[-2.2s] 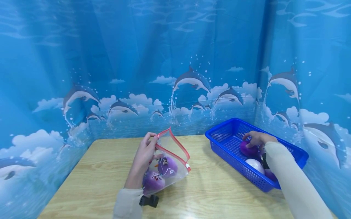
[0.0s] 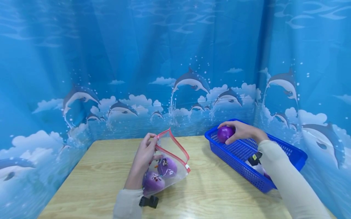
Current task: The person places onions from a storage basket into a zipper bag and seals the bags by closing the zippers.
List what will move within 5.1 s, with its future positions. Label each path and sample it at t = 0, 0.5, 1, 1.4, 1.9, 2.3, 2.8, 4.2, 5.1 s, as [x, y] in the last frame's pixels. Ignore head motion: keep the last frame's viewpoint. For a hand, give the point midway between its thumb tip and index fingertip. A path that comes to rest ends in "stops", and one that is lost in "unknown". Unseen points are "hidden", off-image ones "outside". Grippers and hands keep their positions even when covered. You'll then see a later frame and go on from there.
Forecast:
dark purple onion: [226, 134] [216, 132] [208, 133] [202, 134] [195, 137] [188, 140] [182, 143] [176, 147] [171, 148]
right hand: [222, 135] [211, 135] [204, 137] [198, 138] [190, 141] [183, 142] [178, 146] [175, 147] [172, 146]

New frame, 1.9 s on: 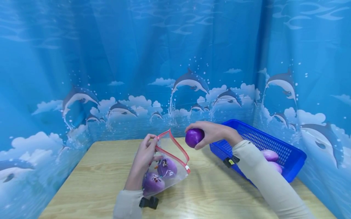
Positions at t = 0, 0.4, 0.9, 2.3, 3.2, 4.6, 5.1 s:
clear zipper bag with red seal: [166, 167] [166, 167] [165, 167] [164, 166] [161, 167] [158, 168] [157, 168]
dark purple onion: [195, 137] [188, 140] [181, 143] [176, 147] [171, 149] [170, 152] [169, 151]
right hand: [189, 141] [183, 143] [177, 146] [174, 147] [171, 147] [175, 150] [173, 150]

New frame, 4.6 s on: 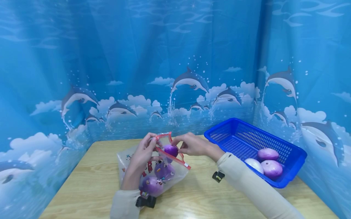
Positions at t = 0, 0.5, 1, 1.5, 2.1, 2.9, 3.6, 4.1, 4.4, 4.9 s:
dark purple onion: [170, 151] [168, 151] [168, 151] [157, 159] [156, 161] [159, 160] [158, 161] hidden hidden hidden
left hand: [157, 139] [157, 138] [157, 138] [157, 139] [158, 138] [161, 138] [164, 140] stops
right hand: [174, 150] [173, 149] [174, 150] [173, 153] [173, 156] [175, 166] [181, 155] [196, 145] [211, 143] [238, 142]

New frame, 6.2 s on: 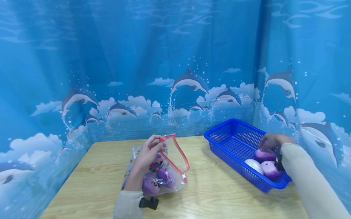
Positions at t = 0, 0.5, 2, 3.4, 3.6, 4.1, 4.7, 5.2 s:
pale purple and white onion: [265, 155] [261, 155] [239, 137] [208, 138] [204, 139] [197, 144] [185, 150] [179, 153]
right hand: [260, 149] [256, 148] [236, 134] [204, 135] [201, 137] [193, 142] [181, 147] [176, 150]

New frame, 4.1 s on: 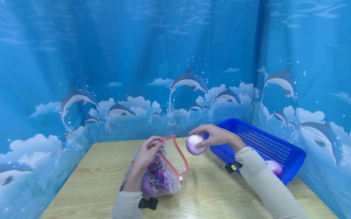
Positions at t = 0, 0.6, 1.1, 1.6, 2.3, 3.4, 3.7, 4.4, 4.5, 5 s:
pale purple and white onion: [196, 144] [184, 150] [179, 153] [175, 156] [171, 161] [169, 165] stops
right hand: [192, 142] [180, 147] [175, 150] [171, 153] [173, 158] [172, 161] [176, 158] [189, 152] [191, 152] [194, 152]

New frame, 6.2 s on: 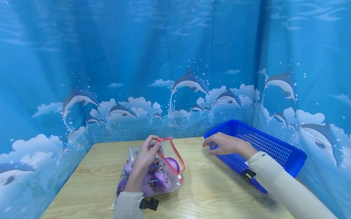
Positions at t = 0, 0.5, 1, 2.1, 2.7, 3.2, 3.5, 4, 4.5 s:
pale purple and white onion: [273, 169] [273, 169] [273, 169] [273, 169] [273, 169] [270, 170] [270, 169] [264, 155] [252, 147]
right hand: [205, 151] [218, 147] [225, 148] [259, 156] [264, 162] [262, 164] [263, 163] [260, 152] [248, 145]

